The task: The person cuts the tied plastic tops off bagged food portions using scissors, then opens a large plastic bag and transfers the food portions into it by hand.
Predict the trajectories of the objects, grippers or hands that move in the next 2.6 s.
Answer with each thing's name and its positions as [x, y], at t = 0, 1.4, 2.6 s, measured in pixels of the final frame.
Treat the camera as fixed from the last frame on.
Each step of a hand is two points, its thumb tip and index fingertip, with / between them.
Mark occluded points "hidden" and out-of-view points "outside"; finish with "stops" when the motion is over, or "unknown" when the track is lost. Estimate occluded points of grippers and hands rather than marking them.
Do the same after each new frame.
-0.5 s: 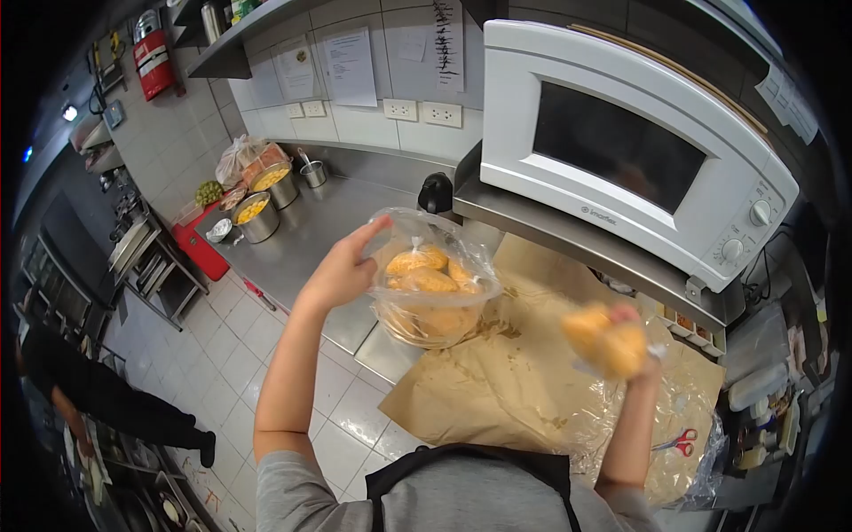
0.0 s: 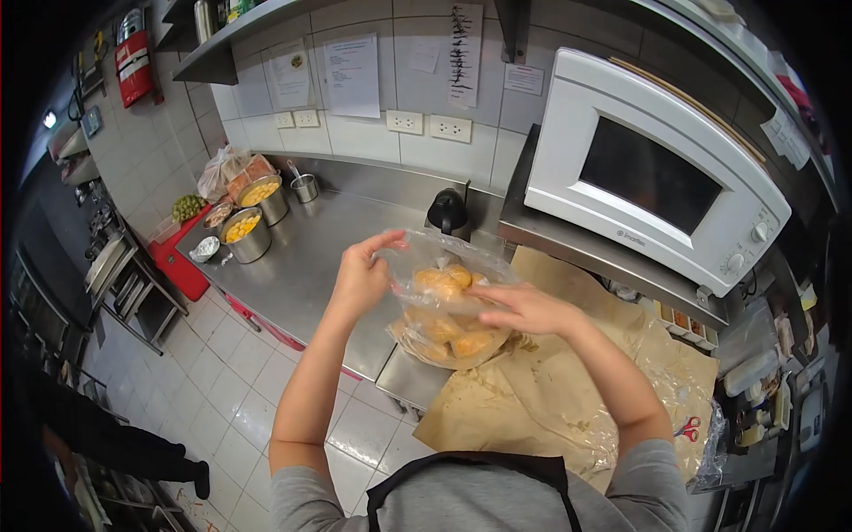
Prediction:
large clear plastic bag of food portions: [446, 301] [383, 283] [395, 300]
left hand: [385, 263]/[405, 239] [355, 317]/[337, 246] [222, 389]/[216, 379]
right hand: [485, 323]/[476, 295] [423, 286]/[433, 254] [392, 273]/[408, 248]

